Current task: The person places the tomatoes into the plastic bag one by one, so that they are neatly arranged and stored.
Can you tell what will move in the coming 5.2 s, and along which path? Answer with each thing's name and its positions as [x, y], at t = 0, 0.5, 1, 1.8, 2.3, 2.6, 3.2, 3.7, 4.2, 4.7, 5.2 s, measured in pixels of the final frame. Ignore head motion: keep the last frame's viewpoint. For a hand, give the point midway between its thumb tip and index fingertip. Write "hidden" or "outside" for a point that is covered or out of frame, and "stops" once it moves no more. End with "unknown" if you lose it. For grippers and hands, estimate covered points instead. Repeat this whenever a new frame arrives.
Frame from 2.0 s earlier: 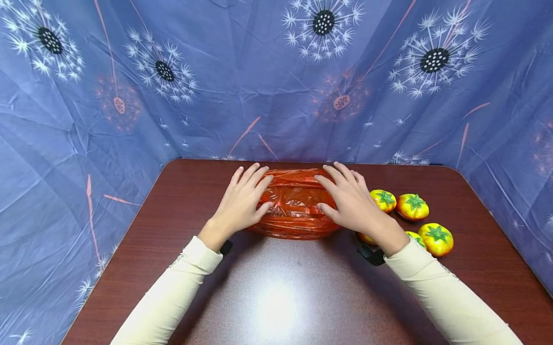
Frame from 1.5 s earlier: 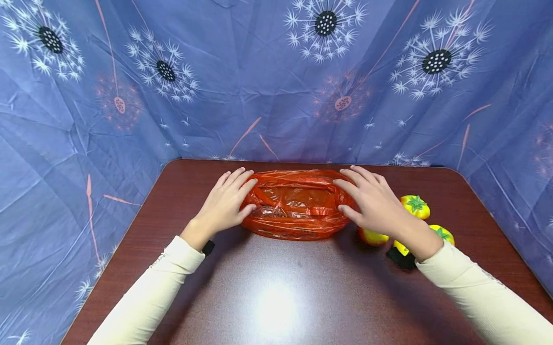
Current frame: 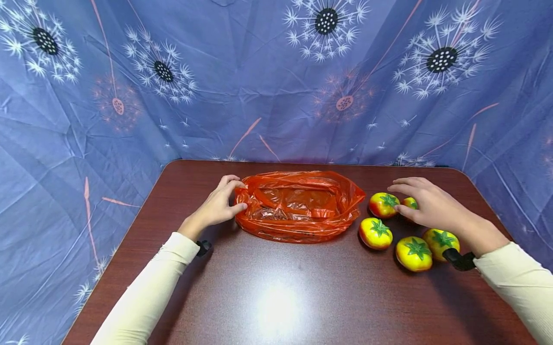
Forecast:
yellow-red tomato with green top: [384, 205] [384, 205] [384, 205] [384, 205] [383, 205] [380, 204] [389, 197] [395, 189] [394, 183] [377, 168] [351, 167]
right hand: [398, 200] [397, 201] [394, 202] [390, 208] [387, 207] [386, 205] [391, 198] [396, 190] [394, 183] [378, 169] [353, 167]

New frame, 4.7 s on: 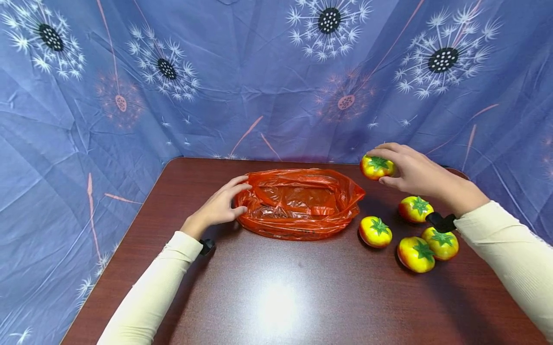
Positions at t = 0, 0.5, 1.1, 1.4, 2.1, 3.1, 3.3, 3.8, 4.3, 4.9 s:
yellow-red tomato with green top: [378, 167] [352, 165] [318, 177] [309, 178] [287, 184] [277, 185] [276, 186] stops
right hand: [379, 168] [354, 166] [320, 178] [310, 181] [287, 185] [277, 186] stops

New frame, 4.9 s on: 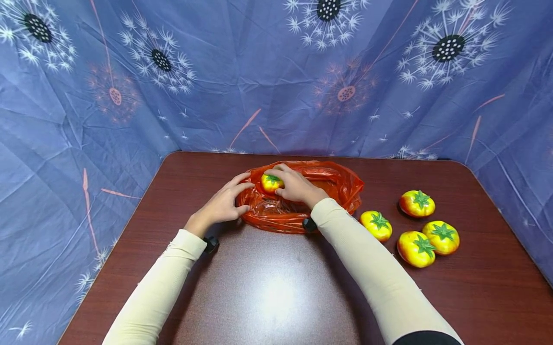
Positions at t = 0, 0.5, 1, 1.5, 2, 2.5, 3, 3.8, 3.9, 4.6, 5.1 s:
right hand: [274, 182] [274, 182] [280, 176] [297, 174] [318, 175] [344, 174] [373, 175] [408, 182] [410, 184] [416, 199] [422, 201]

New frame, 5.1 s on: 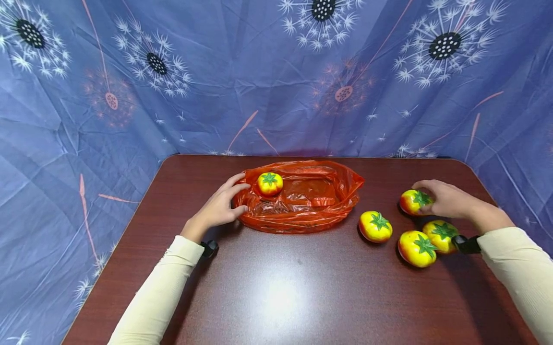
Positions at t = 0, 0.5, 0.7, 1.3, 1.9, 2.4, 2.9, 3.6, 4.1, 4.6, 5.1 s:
yellow-red tomato with green top: [416, 201] [413, 201] [414, 202] [411, 201] [414, 187] [415, 184] [418, 177] [411, 163] [400, 158] [377, 158] [347, 164]
right hand: [422, 201] [417, 200] [417, 200] [414, 202] [417, 188] [417, 185] [420, 178] [413, 164] [403, 160] [379, 160] [352, 165]

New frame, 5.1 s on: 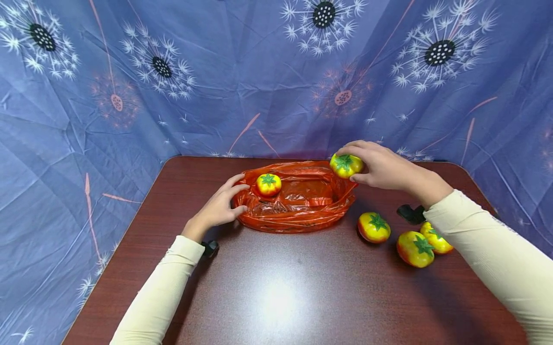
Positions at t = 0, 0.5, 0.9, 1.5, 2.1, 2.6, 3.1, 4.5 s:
yellow-red tomato with green top: [347, 165] [325, 169] [310, 172] [298, 169] [295, 169] [294, 175] [295, 180] [296, 180]
right hand: [350, 167] [327, 171] [310, 175] [299, 171] [296, 170] [296, 175] [297, 180] [299, 180]

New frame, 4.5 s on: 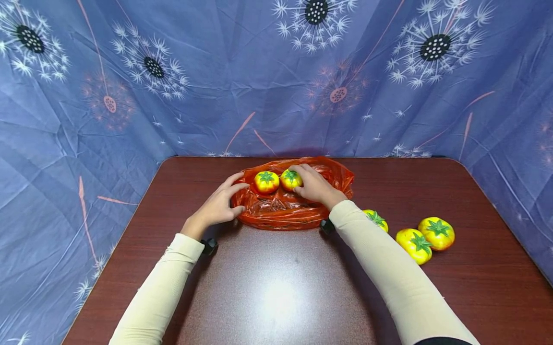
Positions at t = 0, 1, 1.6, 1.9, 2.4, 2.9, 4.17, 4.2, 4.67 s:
right hand: [295, 179] [302, 178] [325, 182] [342, 183] [370, 183] [393, 188] [376, 222] stops

